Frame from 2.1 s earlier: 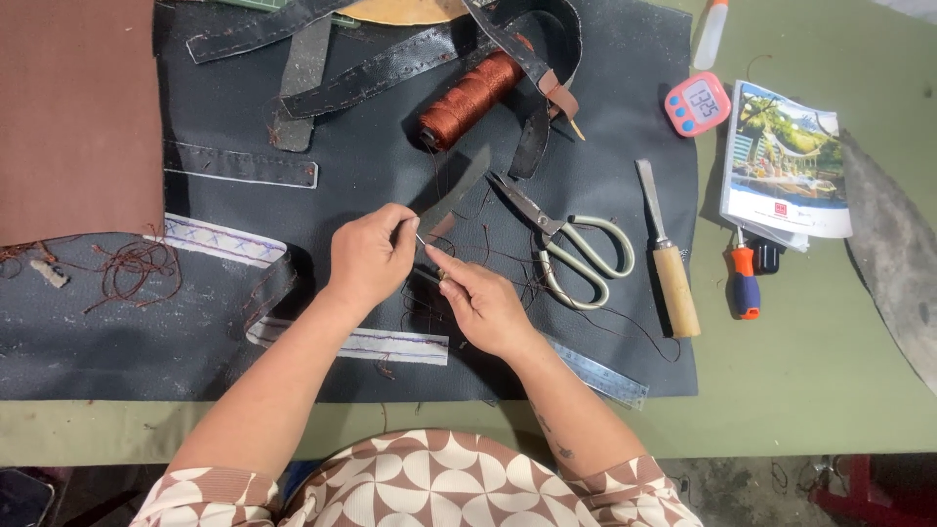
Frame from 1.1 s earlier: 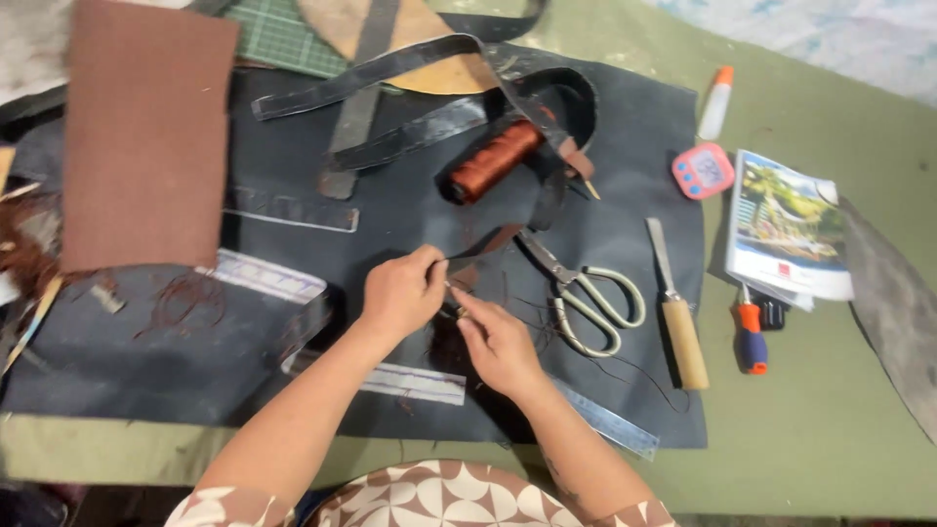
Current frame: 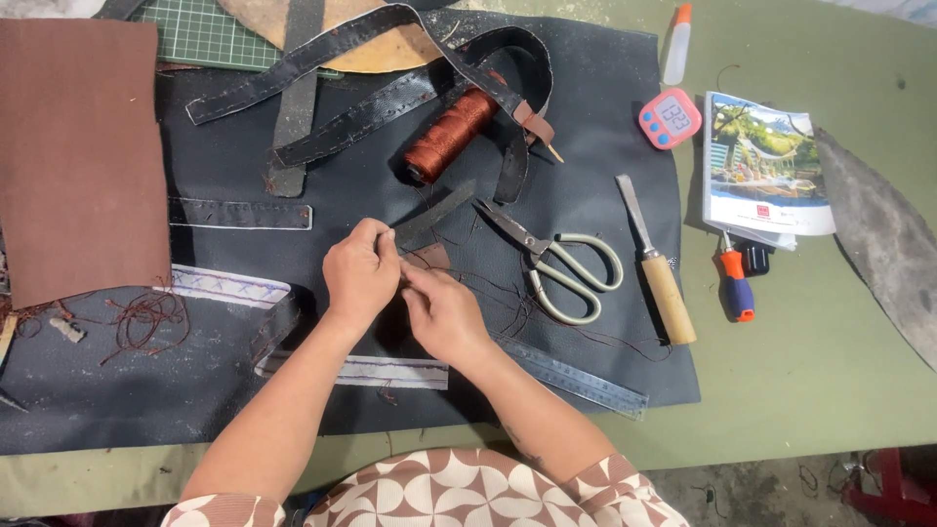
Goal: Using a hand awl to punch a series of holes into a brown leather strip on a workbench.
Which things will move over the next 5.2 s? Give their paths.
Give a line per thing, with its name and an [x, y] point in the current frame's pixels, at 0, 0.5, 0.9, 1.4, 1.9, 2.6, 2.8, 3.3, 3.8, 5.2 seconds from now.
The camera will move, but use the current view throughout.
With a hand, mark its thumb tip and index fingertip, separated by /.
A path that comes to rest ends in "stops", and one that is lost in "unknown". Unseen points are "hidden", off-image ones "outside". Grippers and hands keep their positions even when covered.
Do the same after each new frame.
wooden-handled awl: [408, 285] [410, 284] [413, 287] [426, 267] [421, 278] [420, 277] [420, 277] [418, 276] [413, 271] [413, 279]
short brown leather strip with dark back: [401, 237] [402, 236] [402, 236] [396, 230] [382, 227] [392, 231] [395, 229] [393, 234] [384, 230] [392, 231]
left hand: [385, 235]/[388, 242] [388, 235]/[390, 242] [389, 237]/[391, 244] [399, 243]/[381, 217] [361, 236]/[374, 246] [383, 239]/[386, 235] [384, 239]/[391, 229] [381, 239]/[387, 235] [381, 238]/[372, 232] [386, 235]/[388, 228]
right hand: [408, 292]/[396, 265] [409, 285]/[398, 257] [416, 286]/[402, 257] [423, 281]/[420, 252] [413, 292]/[416, 267] [412, 292]/[415, 265] [413, 291]/[415, 264] [421, 288]/[412, 256] stops

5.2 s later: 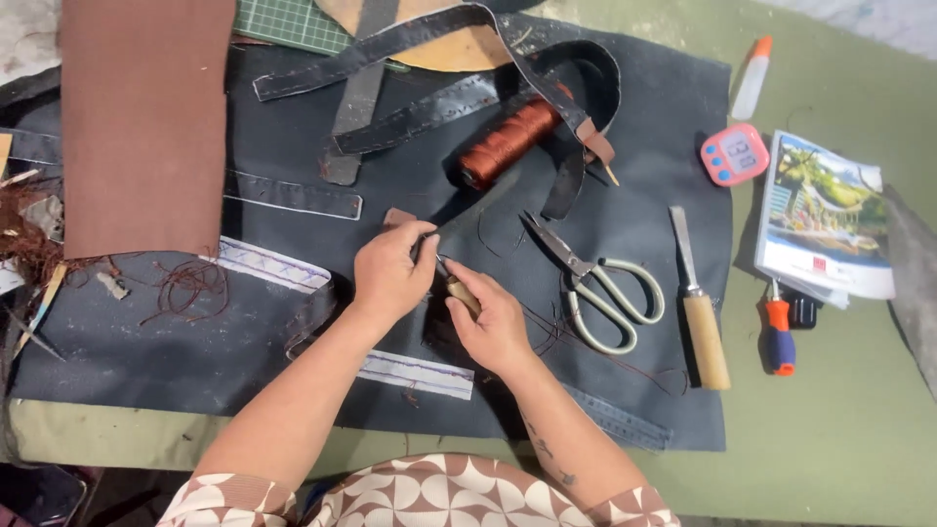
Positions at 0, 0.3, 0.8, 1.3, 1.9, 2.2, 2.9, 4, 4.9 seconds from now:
wooden-handled awl: [454, 284] [452, 283] [454, 283] [453, 285] [455, 281] [463, 282] [474, 291] [474, 286] [481, 274]
short brown leather strip with dark back: [439, 233] [443, 231] [444, 231] [443, 233] [443, 230] [451, 225] [465, 232] [474, 243] [474, 232]
left hand: [434, 236]/[436, 230] [433, 237]/[436, 232] [436, 238]/[435, 228] [439, 239]/[435, 228] [439, 240]/[429, 238] [444, 239]/[436, 238] [457, 235]/[450, 239] [466, 245]/[463, 246] [454, 240]/[463, 233]
right hand: [453, 301]/[450, 263] [451, 300]/[448, 264] [451, 300]/[450, 265] [449, 300]/[449, 264] [449, 297]/[458, 260] [453, 293]/[457, 260] [466, 293]/[466, 259] [470, 287]/[465, 252] [481, 284]/[480, 262]

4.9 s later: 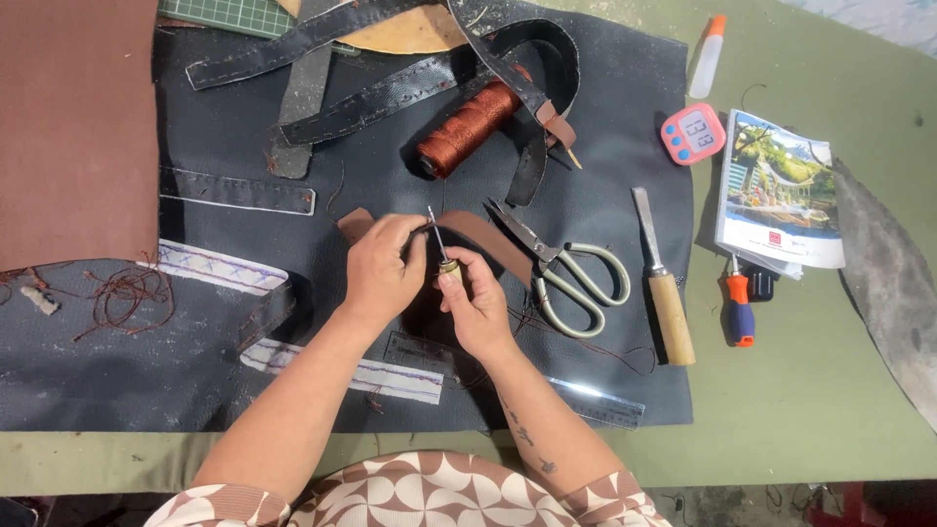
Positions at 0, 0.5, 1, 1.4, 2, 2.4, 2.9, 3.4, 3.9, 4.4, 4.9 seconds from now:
wooden-handled awl: [447, 265] [446, 268] [446, 274] [446, 273] [435, 283] [433, 283] [430, 285] [451, 270] [446, 272] stops
short brown leather strip with dark back: [436, 222] [439, 227] [444, 233] [443, 230] [432, 238] [429, 239] [423, 238] [442, 223] [435, 226] [430, 237] [426, 236]
left hand: [416, 231]/[425, 224] [427, 238]/[431, 221] [437, 245]/[447, 212] [440, 246]/[441, 204] [413, 219]/[415, 220] [412, 216]/[414, 219] [413, 215]/[416, 220] [438, 244]/[422, 198] [430, 240]/[436, 211] [429, 237]/[426, 217] [426, 235]/[431, 227]
right hand: [447, 275]/[445, 253] [443, 279]/[444, 258] [443, 280]/[437, 264] [446, 277]/[432, 265] [434, 287]/[421, 273] [433, 288]/[417, 272] [427, 291]/[412, 274] [452, 272]/[434, 254] [446, 274]/[431, 255] stops

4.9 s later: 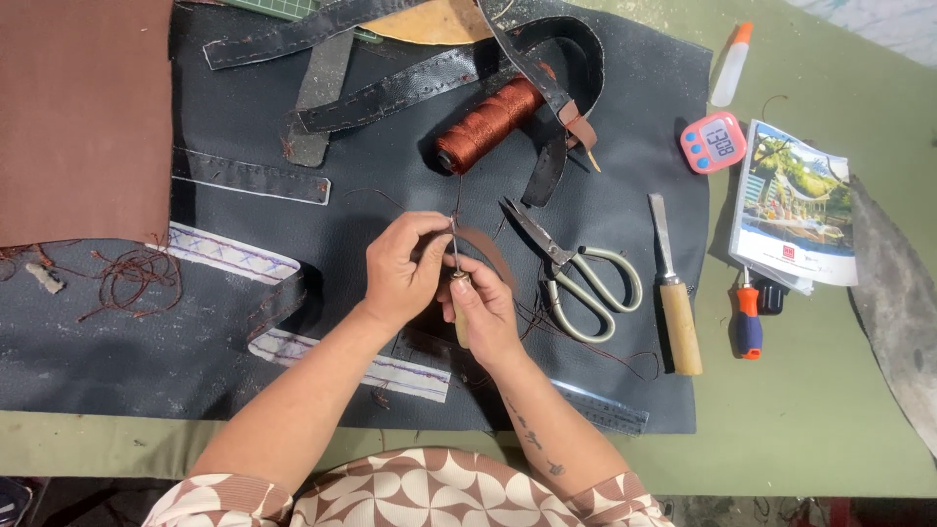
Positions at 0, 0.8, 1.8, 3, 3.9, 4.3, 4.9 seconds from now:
short brown leather strip with dark back: [445, 234] [446, 242] [441, 240] [413, 204] [426, 222] [431, 224] [435, 226]
left hand: [445, 233]/[450, 225] [426, 225]/[430, 228] [434, 226]/[440, 225] [396, 195]/[400, 190] [412, 206]/[425, 206] [420, 210]/[430, 210] [425, 211]/[437, 212]

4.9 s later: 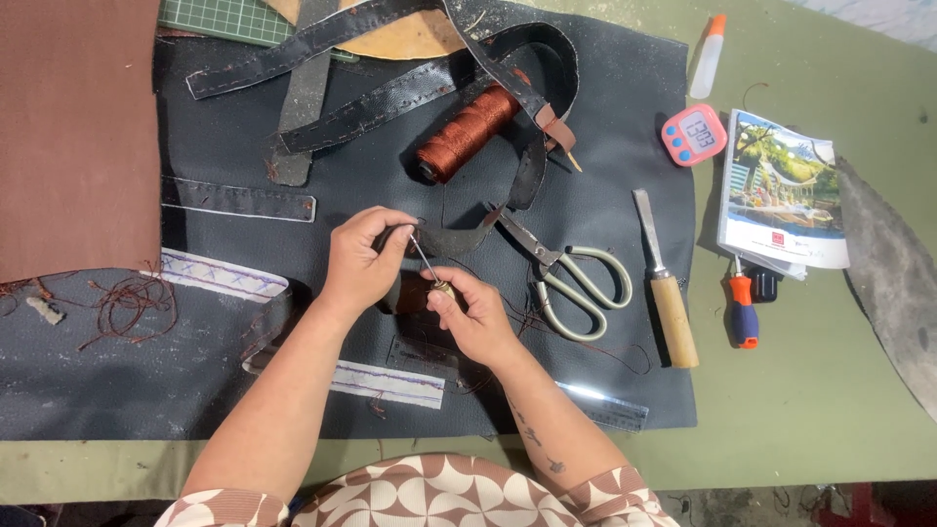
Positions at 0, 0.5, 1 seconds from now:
wooden-handled awl: [439, 285] [473, 272] [592, 297]
right hand: [434, 292]/[425, 275] [480, 271]/[467, 253] [594, 304]/[588, 283]

